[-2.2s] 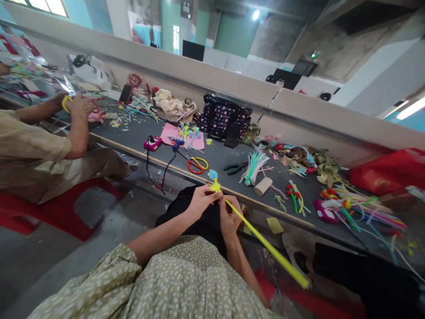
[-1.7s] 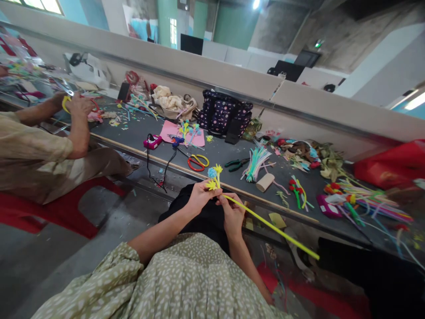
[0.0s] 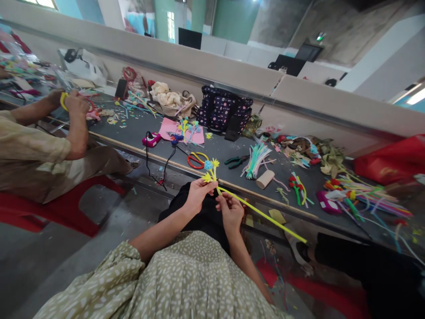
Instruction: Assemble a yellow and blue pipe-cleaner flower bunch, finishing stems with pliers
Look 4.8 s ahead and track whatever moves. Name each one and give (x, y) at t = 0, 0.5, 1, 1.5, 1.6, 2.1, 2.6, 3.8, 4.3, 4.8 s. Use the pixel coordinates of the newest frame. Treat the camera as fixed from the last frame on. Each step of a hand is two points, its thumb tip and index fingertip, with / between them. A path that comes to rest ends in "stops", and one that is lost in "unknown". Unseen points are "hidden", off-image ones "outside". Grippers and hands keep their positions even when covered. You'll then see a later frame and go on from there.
yellow and blue pipe-cleaner flower bunch: (214, 177) (215, 178) (217, 180) (218, 182) stops
left hand: (217, 184)/(215, 184) (219, 186)/(216, 185) (220, 188)/(219, 189) (221, 190)/(219, 195) (221, 191)/(219, 194) (221, 192)/(222, 191) (221, 192)/(221, 193) (225, 191)/(223, 193) stops

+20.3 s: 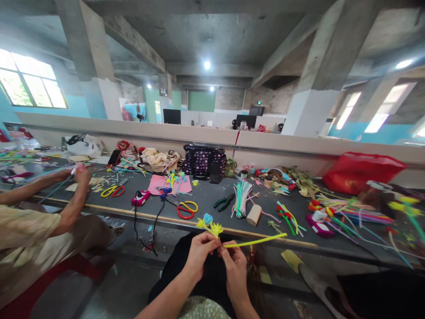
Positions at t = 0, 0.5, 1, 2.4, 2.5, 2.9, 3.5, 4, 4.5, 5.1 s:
yellow and blue pipe-cleaner flower bunch: (213, 230) (219, 226) (215, 230) (215, 259) (215, 259) (210, 252) (204, 244) (209, 246) stops
left hand: (221, 241)/(218, 244) (223, 237)/(223, 241) (220, 239)/(218, 240) (213, 258)/(211, 255) (212, 256)/(211, 257) (215, 260)/(214, 256) (214, 253)/(214, 256) stops
right hand: (221, 246)/(221, 250) (227, 244)/(226, 248) (222, 248)/(222, 250) (216, 264)/(216, 260) (215, 264)/(216, 261) (214, 262)/(215, 261) (217, 257)/(216, 258) (217, 259)/(217, 260) (220, 260)/(219, 262) (218, 258)/(217, 259)

